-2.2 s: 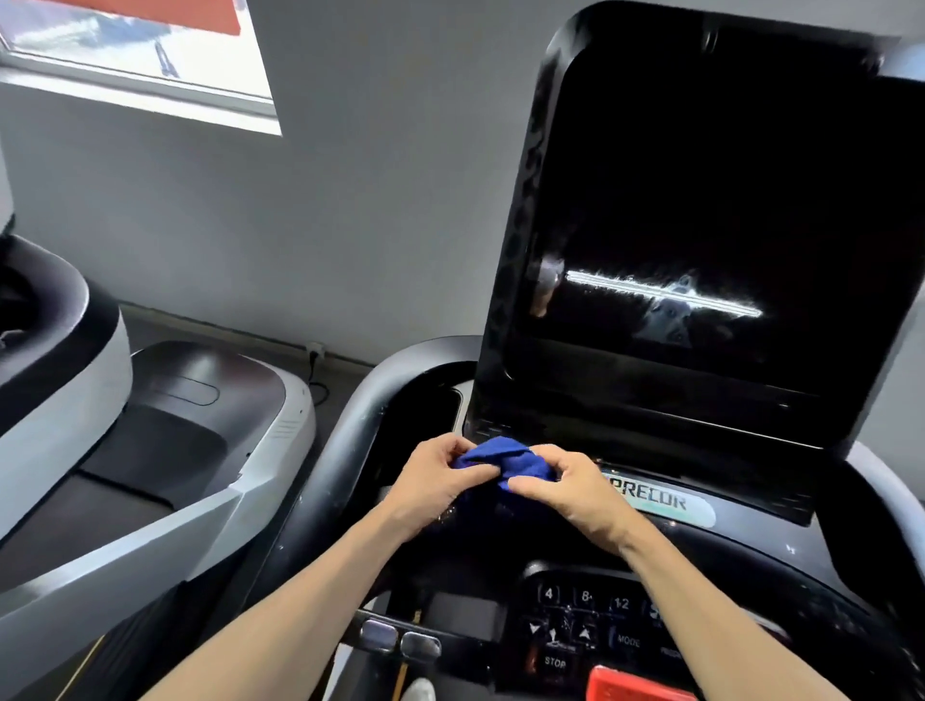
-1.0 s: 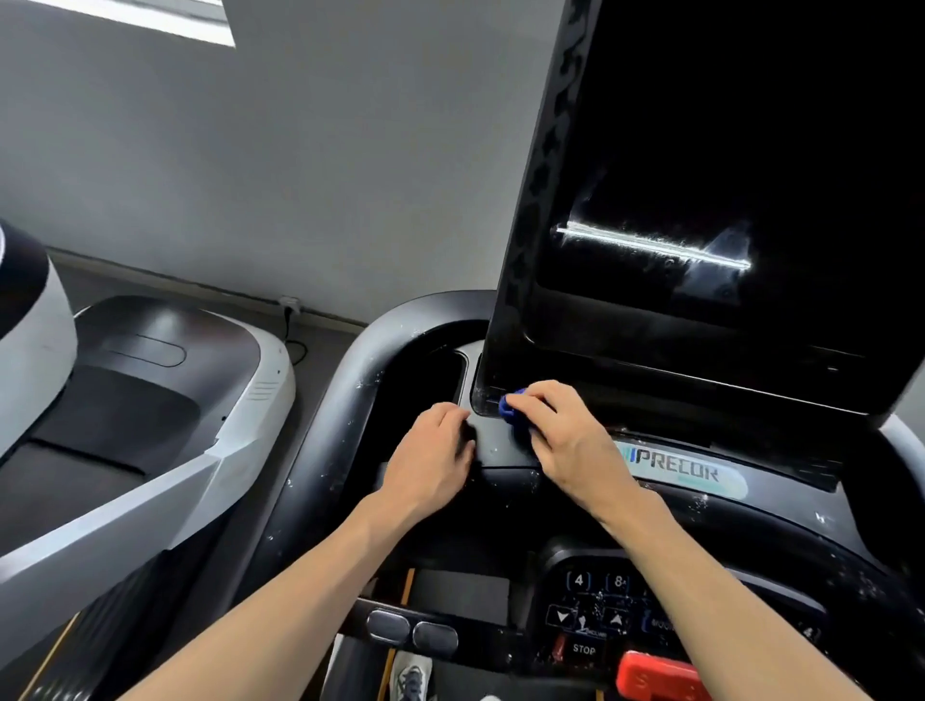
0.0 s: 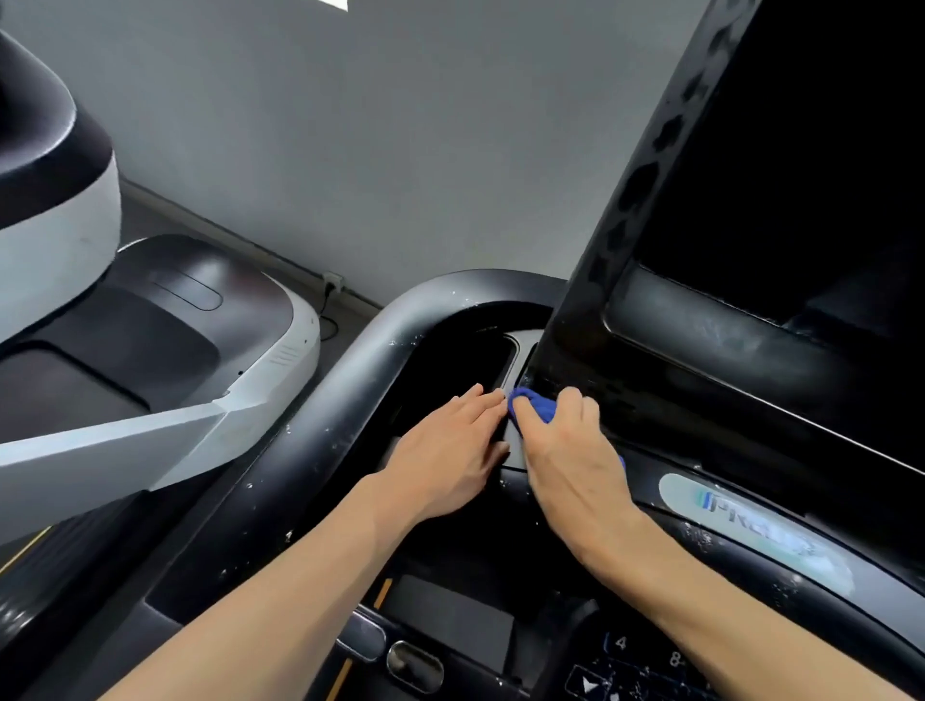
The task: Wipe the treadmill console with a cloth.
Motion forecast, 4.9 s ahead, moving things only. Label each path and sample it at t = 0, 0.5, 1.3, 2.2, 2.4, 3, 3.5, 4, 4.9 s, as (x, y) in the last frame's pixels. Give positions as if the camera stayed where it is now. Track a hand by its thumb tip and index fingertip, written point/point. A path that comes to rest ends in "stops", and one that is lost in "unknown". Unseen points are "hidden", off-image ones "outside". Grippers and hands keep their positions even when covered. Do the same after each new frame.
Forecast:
blue cloth: (536, 406) (523, 379) (533, 401) (576, 393) (570, 395) (570, 415) (575, 380) (573, 380) (575, 410)
left hand: (506, 435)/(507, 387) (502, 436)/(506, 387) (499, 437)/(504, 388) (500, 438)/(506, 390) (504, 437)/(508, 388) (505, 435)/(509, 385) (511, 422)/(519, 370) (524, 431)/(531, 377) (524, 426)/(527, 372)
right hand: (562, 452)/(539, 408) (546, 414)/(535, 387) (552, 447)/(534, 399) (589, 436)/(580, 398) (584, 435)/(576, 398) (574, 433)/(556, 413) (589, 417)/(584, 372) (587, 416)/(574, 385) (598, 439)/(577, 412)

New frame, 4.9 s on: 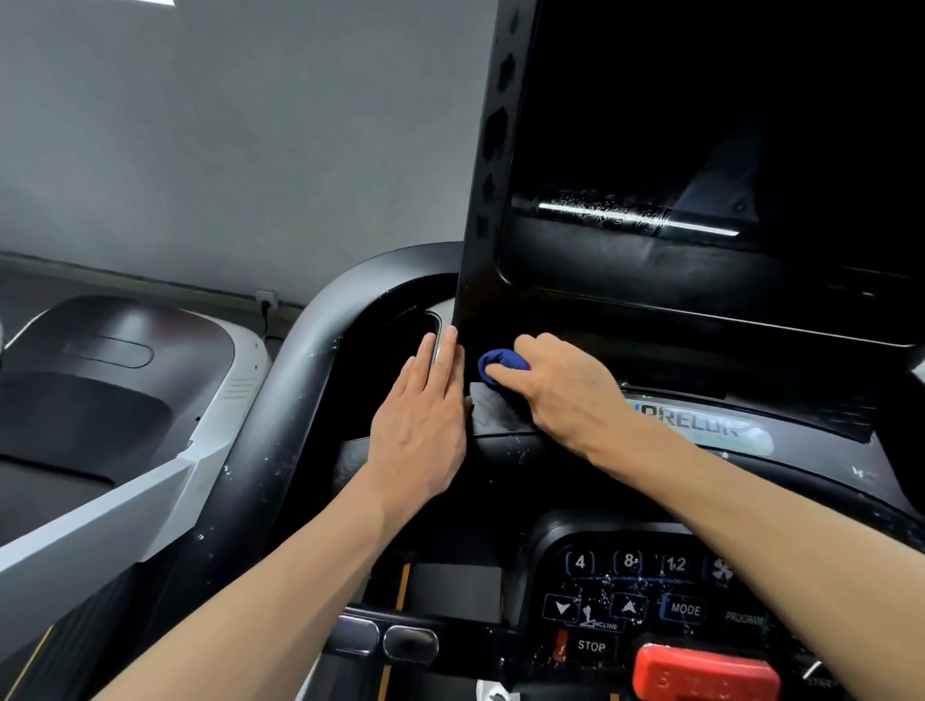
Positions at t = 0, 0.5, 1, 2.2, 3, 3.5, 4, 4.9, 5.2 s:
blue cloth: (503, 366) (523, 353) (567, 368) (586, 347) (663, 370) (654, 371) (673, 383) (528, 377) (582, 372)
left hand: (459, 395)/(449, 343) (467, 405)/(485, 355) (463, 406)/(484, 357) (520, 388)/(541, 343) (516, 397)/(551, 353) (544, 400)/(558, 374) (532, 413)/(566, 371) (458, 413)/(482, 378) (468, 420)/(487, 394)
right hand: (532, 386)/(505, 367) (550, 377)/(524, 346) (579, 384)/(553, 363) (606, 379)/(580, 350) (661, 398)/(650, 383) (654, 394)/(636, 383) (686, 408)/(656, 391) (540, 390)/(513, 366) (591, 407)/(573, 384)

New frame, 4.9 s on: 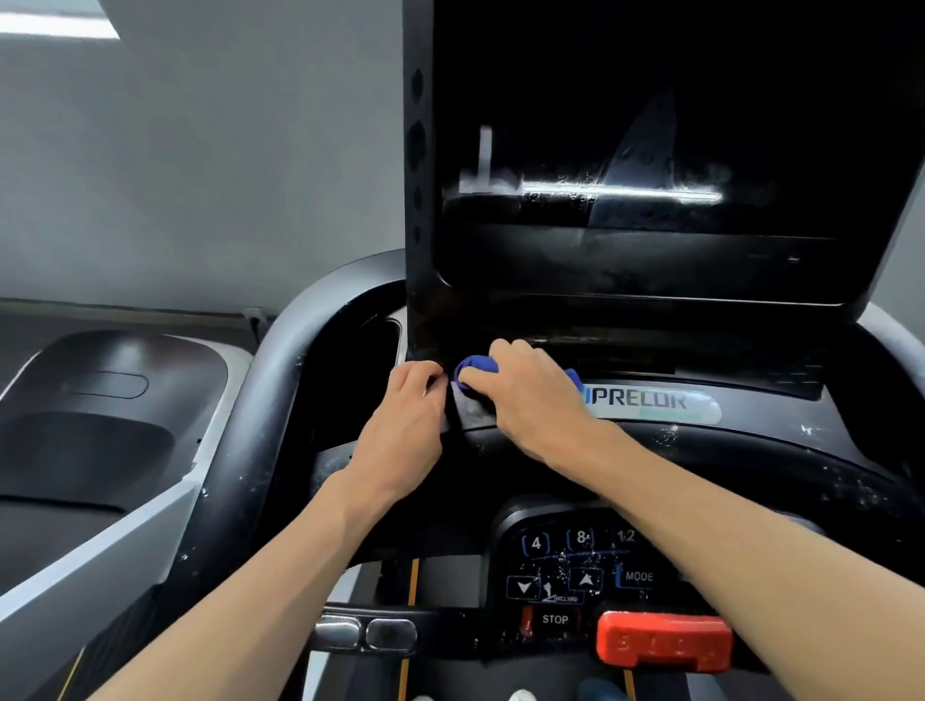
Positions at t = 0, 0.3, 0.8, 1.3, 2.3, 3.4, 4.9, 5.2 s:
blue cloth: (481, 373) (534, 362) (581, 363) (603, 362) (605, 330) (665, 363) (682, 362) (641, 367)
left hand: (419, 414)/(441, 378) (430, 420)/(447, 393) (536, 400)/(530, 361) (558, 397)/(555, 355) (561, 395)/(550, 358) (557, 402)/(552, 359) (561, 403)/(554, 357) (573, 404)/(559, 367)
right hand: (494, 385)/(467, 364) (545, 395)/(526, 375) (590, 390)/(561, 368) (611, 384)/(597, 366) (602, 339)/(601, 348) (673, 391)/(636, 361) (680, 383)/(639, 349) (628, 377)/(588, 345)

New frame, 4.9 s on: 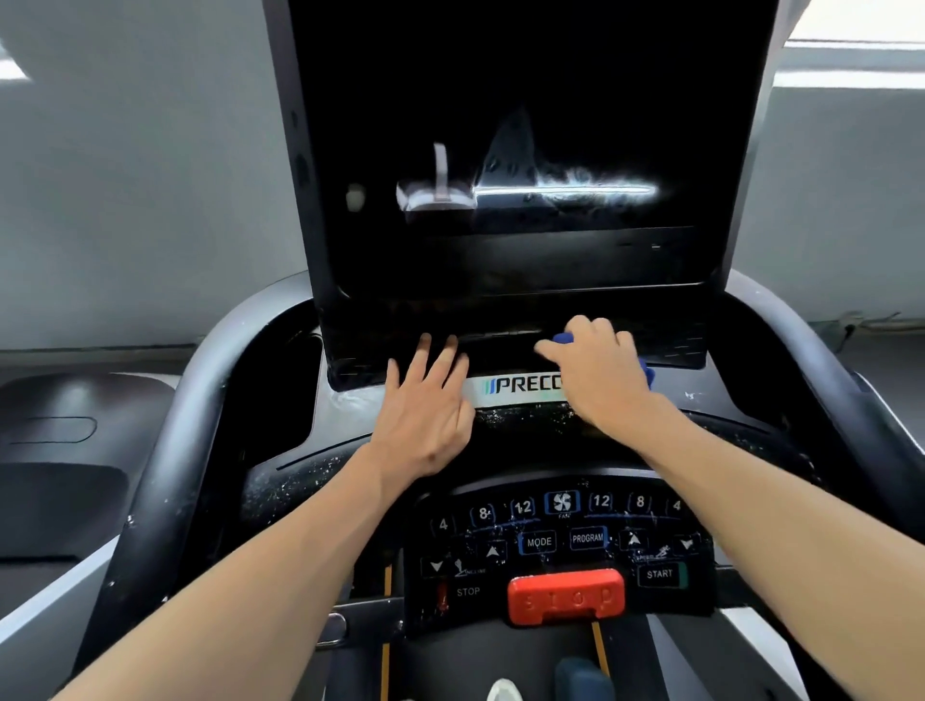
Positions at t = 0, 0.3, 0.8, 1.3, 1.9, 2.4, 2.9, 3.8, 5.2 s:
blue cloth: (574, 347) (538, 356) (632, 341) (583, 341) (606, 355) (564, 334) (570, 328) (582, 325) (610, 357)
left hand: (463, 395)/(463, 354) (474, 395)/(467, 363) (495, 392)/(488, 364) (504, 393)/(509, 353) (505, 393)/(512, 353) (541, 374)/(521, 350) (539, 380)/(523, 357) (535, 380)/(525, 357) (575, 381)/(564, 352)
right hand: (574, 366)/(538, 340) (527, 365)/(490, 340) (650, 359)/(626, 329) (570, 363)/(559, 347) (612, 374)/(595, 348) (573, 358)/(557, 335) (569, 350)/(554, 333) (568, 341)/(559, 330) (620, 378)/(591, 364)

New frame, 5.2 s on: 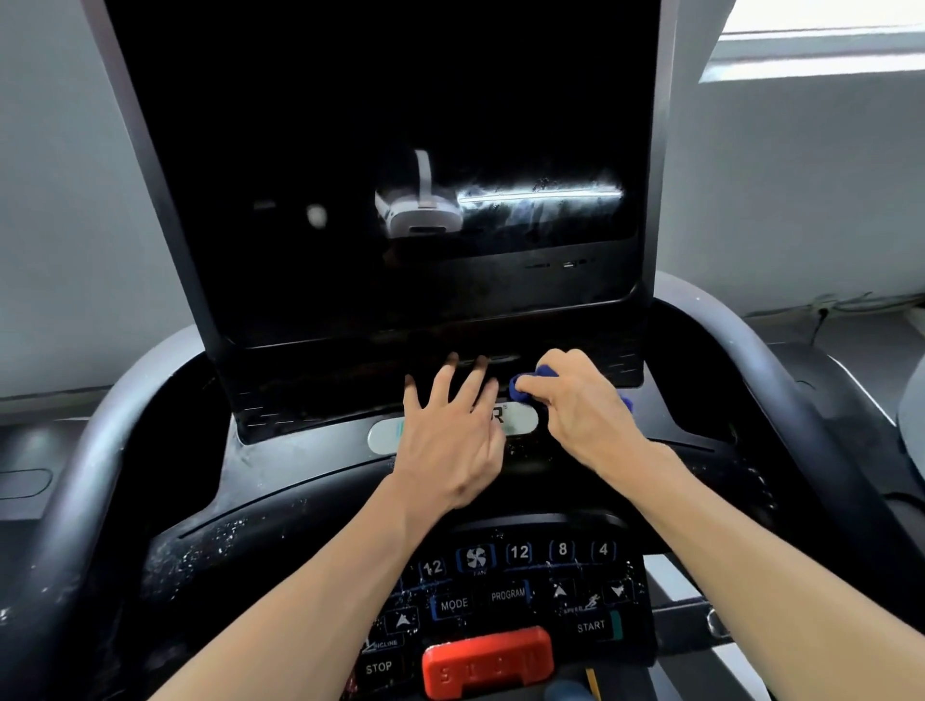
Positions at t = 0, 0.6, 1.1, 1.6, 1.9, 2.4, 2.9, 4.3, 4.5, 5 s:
blue cloth: (538, 383) (562, 378) (571, 389) (553, 392) (520, 390) (533, 383) (532, 386) (625, 372) (621, 392) (583, 369)
left hand: (493, 416)/(488, 382) (490, 419)/(486, 388) (489, 415)/(481, 393) (488, 419)/(481, 395) (482, 425)/(480, 399) (483, 424)/(484, 383) (487, 420)/(485, 383) (529, 412)/(512, 401) (531, 408)/(517, 391) (528, 409)/(515, 391)
right hand: (550, 404)/(518, 392) (574, 397)/(555, 382) (575, 371)/(589, 337) (544, 390)/(555, 375) (517, 386)/(511, 376) (534, 385)/(535, 376) (548, 387)/(535, 374) (637, 369)/(639, 361) (568, 373)/(598, 367) (547, 383)/(542, 372)

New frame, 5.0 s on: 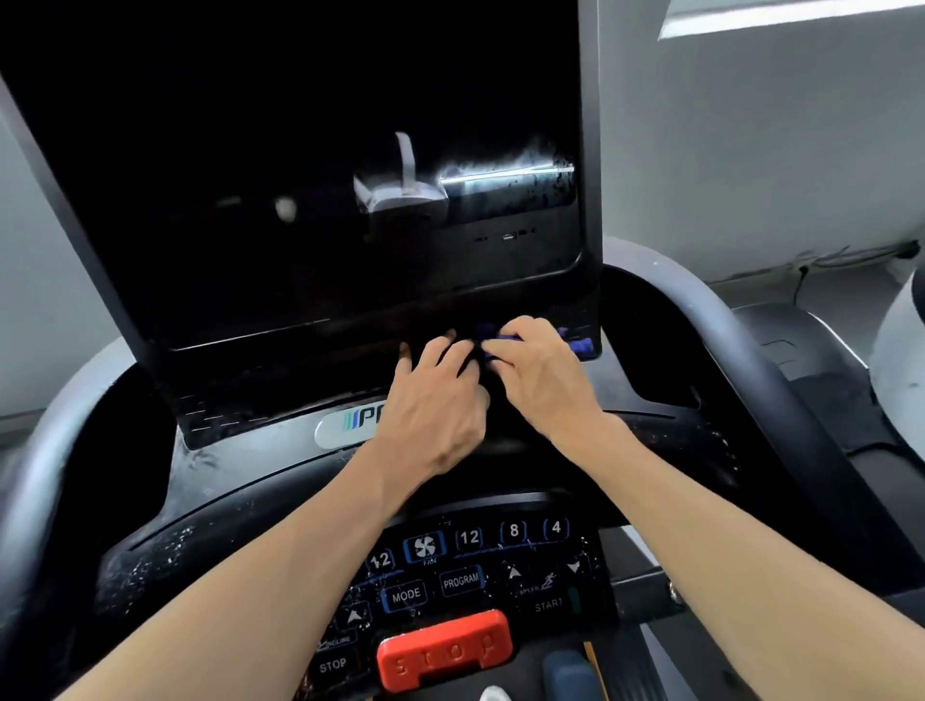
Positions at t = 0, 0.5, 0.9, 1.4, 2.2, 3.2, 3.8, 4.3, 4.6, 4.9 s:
blue cloth: (535, 345) (574, 339) (583, 352) (600, 335) (576, 315) (687, 366) (591, 381) (600, 380) (620, 386) (622, 394)
left hand: (475, 391)/(467, 373) (476, 395)/(470, 364) (510, 394)/(505, 357) (536, 381)/(545, 345) (533, 389)/(541, 349) (535, 387)/(537, 351) (550, 430)/(546, 365) stops
right hand: (498, 362)/(493, 351) (557, 356)/(557, 343) (555, 374)/(553, 358) (588, 346)/(594, 333) (562, 338)/(568, 320) (690, 336)/(690, 329) (598, 388)/(598, 378) (596, 406)/(598, 390) (617, 412)/(613, 386) (631, 403)/(627, 379)

